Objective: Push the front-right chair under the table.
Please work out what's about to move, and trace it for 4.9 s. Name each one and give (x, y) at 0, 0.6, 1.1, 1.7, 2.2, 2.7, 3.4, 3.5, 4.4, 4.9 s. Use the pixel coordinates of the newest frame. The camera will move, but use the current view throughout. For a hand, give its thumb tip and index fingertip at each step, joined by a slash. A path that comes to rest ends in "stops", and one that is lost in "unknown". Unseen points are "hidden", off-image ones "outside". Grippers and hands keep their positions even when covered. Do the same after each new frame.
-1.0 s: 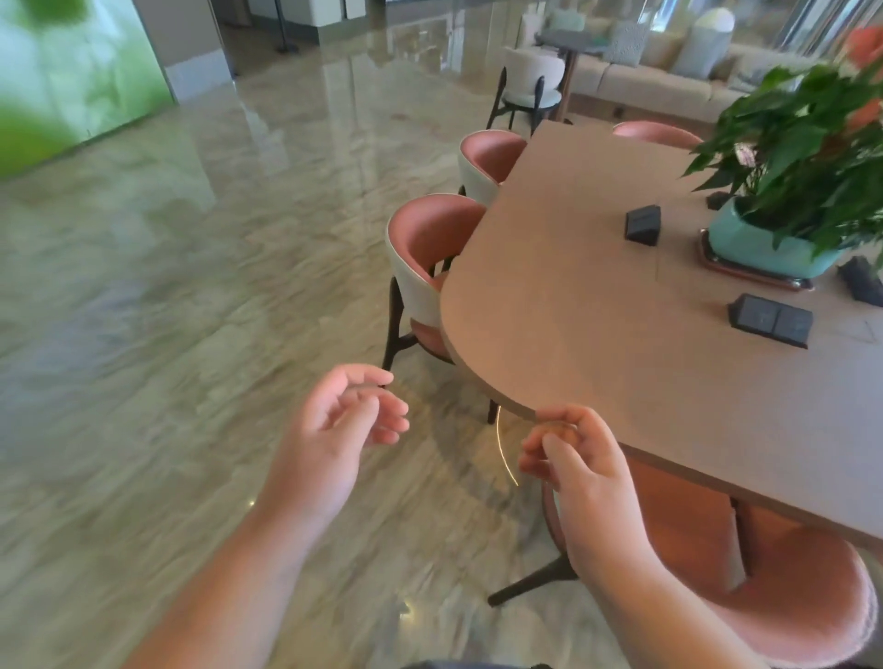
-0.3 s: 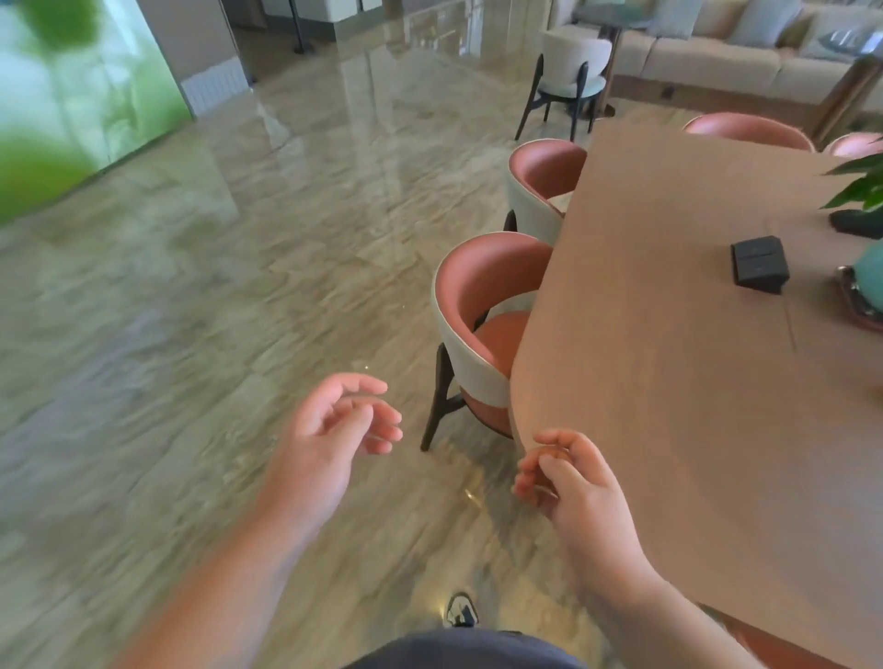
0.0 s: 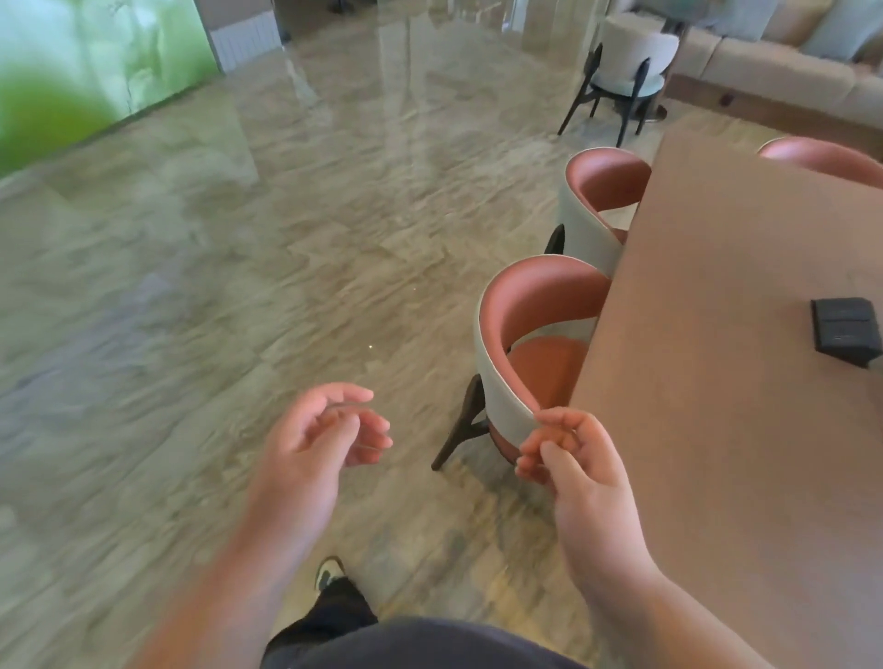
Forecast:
coral and cream curved-back chair: (535, 352) (535, 352) (535, 352) (535, 352) (535, 352) (518, 343) (505, 354) (505, 357) (518, 329) (520, 330)
left hand: (349, 418)/(369, 399) (262, 179)/(276, 173) (408, 107)/(419, 105) (524, 121)/(534, 120) (580, 181)/(586, 185) (593, 270)/(600, 269) (590, 292)/(593, 290) (590, 292)/(592, 289) (595, 265)/(597, 261) (601, 270)/(600, 266)
right hand: (546, 450)/(532, 427) (390, 221)/(384, 203) (483, 173)/(483, 157) (563, 201)/(569, 185) (534, 291)/(545, 289) (531, 382)/(521, 415) (525, 404)/(524, 424) (525, 403)/(522, 425) (537, 366)/(537, 377) (544, 369)/(539, 383)

